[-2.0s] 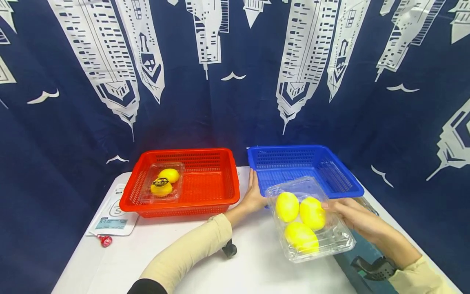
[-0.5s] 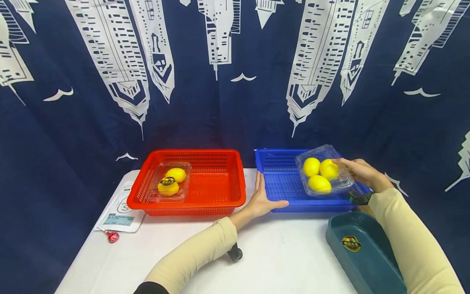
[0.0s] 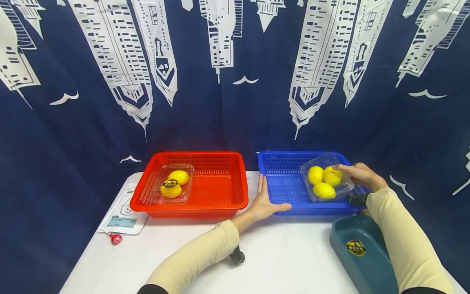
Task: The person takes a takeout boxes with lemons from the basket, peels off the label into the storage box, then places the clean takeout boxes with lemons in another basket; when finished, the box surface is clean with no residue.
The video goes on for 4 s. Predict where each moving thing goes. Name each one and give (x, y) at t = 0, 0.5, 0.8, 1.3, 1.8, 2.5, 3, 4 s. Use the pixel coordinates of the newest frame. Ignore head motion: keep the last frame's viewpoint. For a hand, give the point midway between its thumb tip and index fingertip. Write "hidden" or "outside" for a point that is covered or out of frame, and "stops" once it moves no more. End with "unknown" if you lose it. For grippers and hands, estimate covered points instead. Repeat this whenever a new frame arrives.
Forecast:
right hand: (345, 174) (345, 176) (349, 178) (351, 177) (353, 175) (353, 174) (349, 173) (329, 179)

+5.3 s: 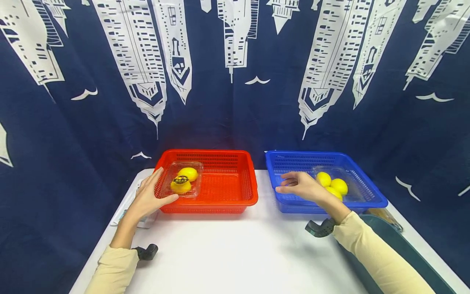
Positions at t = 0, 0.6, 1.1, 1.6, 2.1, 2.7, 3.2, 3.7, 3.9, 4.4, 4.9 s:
left hand: (175, 181) (167, 184) stops
right hand: (283, 183) (268, 185) (252, 181) (231, 173) (217, 169) (204, 175) (207, 170) (205, 172) (198, 173) (198, 173) (195, 168)

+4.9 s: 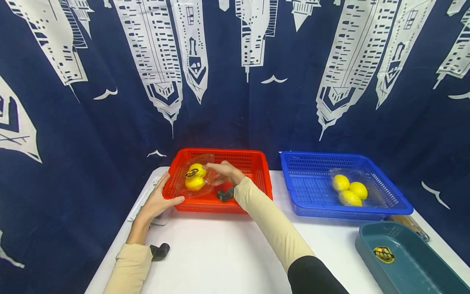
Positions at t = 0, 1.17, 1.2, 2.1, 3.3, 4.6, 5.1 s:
clear plastic box with two lemons: (198, 175) (213, 165) (214, 165) (241, 176) (279, 223) (288, 256) (288, 256)
black and yellow sticker label: (192, 172) (211, 160) (211, 160) (240, 172) (277, 223) (286, 258) (290, 258)
right hand: (209, 168) (232, 157) (233, 157) (262, 170) (302, 218) (312, 253) (312, 255)

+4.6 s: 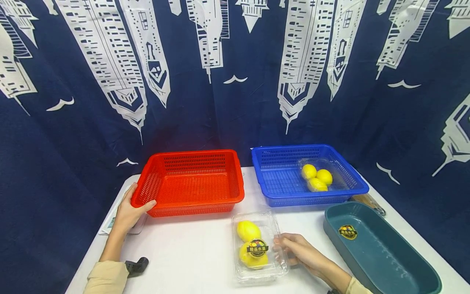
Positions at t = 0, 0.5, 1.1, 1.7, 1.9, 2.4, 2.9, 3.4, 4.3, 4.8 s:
left hand: (149, 191) (148, 190) (145, 192) (208, 214) (226, 224) (243, 232) stops
right hand: (281, 240) (282, 242) (281, 242) (282, 243) (282, 243) (281, 243) (280, 240) (270, 229) (262, 242) (263, 244)

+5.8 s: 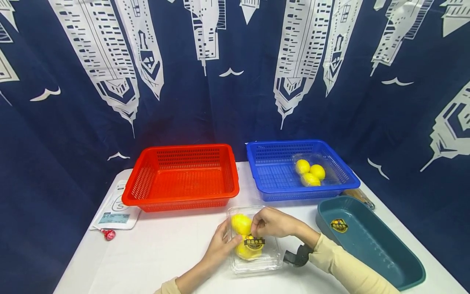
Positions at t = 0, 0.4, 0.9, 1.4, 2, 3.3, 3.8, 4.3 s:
black and yellow sticker label: (254, 243) (255, 242) (254, 242) (255, 241) (255, 242) (256, 241) (257, 233) (260, 234)

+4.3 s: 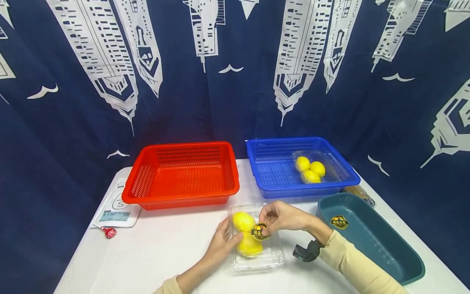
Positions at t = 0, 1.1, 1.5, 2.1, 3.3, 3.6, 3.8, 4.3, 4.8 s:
black and yellow sticker label: (260, 232) (335, 230) (351, 235) (354, 240) stops
right hand: (268, 231) (345, 230) (361, 237) (361, 239) (356, 230) (343, 220) (330, 218) (288, 220) (276, 222)

